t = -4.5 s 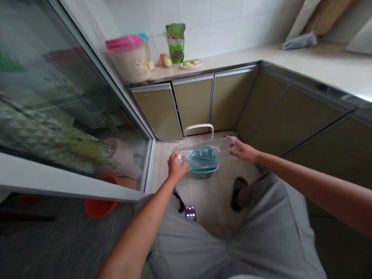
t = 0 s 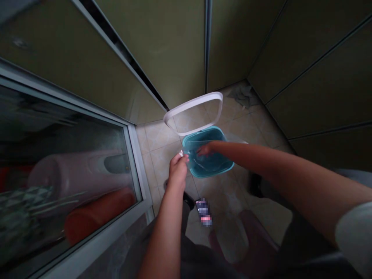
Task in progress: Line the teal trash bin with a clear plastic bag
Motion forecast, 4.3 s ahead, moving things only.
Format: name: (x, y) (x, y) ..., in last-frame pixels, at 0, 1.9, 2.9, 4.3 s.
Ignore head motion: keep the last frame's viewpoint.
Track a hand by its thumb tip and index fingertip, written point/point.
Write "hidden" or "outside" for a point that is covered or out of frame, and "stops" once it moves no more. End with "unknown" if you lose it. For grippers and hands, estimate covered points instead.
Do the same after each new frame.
clear plastic bag: (206, 153) (212, 161) (209, 157) (209, 155)
left hand: (190, 154)/(187, 153) (254, 255)/(251, 227) (193, 179)/(194, 180) (195, 182)/(195, 183)
right hand: (200, 156)/(201, 155) (232, 167)/(225, 164) (234, 170)/(231, 168) (234, 169)/(234, 170)

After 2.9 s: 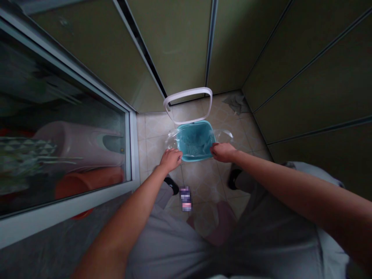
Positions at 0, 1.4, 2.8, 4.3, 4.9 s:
left hand: (180, 159)/(181, 160) (181, 163)/(181, 165) (170, 116)/(177, 118) (168, 135)/(170, 135) (164, 145)/(163, 141)
right hand: (215, 155)/(213, 155) (215, 156)/(215, 157) (218, 157)/(218, 156) (219, 144)/(218, 142) (217, 134)/(217, 130)

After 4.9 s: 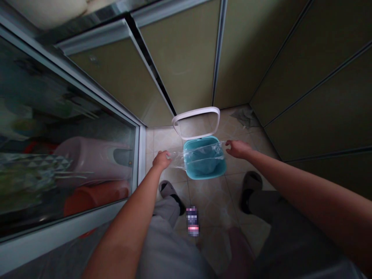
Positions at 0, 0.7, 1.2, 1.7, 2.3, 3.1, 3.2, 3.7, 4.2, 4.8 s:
left hand: (172, 160)/(170, 157) (184, 170)/(183, 148) (182, 171)/(180, 145) (184, 167)/(181, 143) (183, 163)/(180, 142) (181, 169)/(180, 151) (181, 169)/(180, 152) (183, 169)/(185, 165) (187, 178)/(189, 177) (189, 184)/(190, 184)
right hand: (227, 151)/(226, 146) (222, 147)/(220, 144) (220, 149)/(220, 142) (216, 144)/(219, 138) (214, 139)/(219, 136) (222, 151)/(221, 146) (224, 153)/(223, 149) (228, 160)/(226, 159) (233, 163)/(229, 162) (236, 170)/(233, 171)

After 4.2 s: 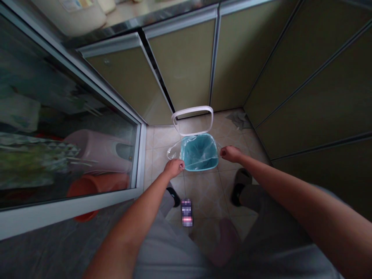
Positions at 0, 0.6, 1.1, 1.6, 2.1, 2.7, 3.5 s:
left hand: (183, 169)/(184, 168) (184, 175)/(186, 175) (183, 173)/(184, 174) (177, 151)/(175, 151) (178, 144)/(178, 147) (181, 141)/(182, 142) (173, 124)/(176, 127)
right hand: (224, 157)/(221, 156) (227, 164)/(224, 164) (222, 160)/(222, 161) (220, 148)/(221, 146) unknown

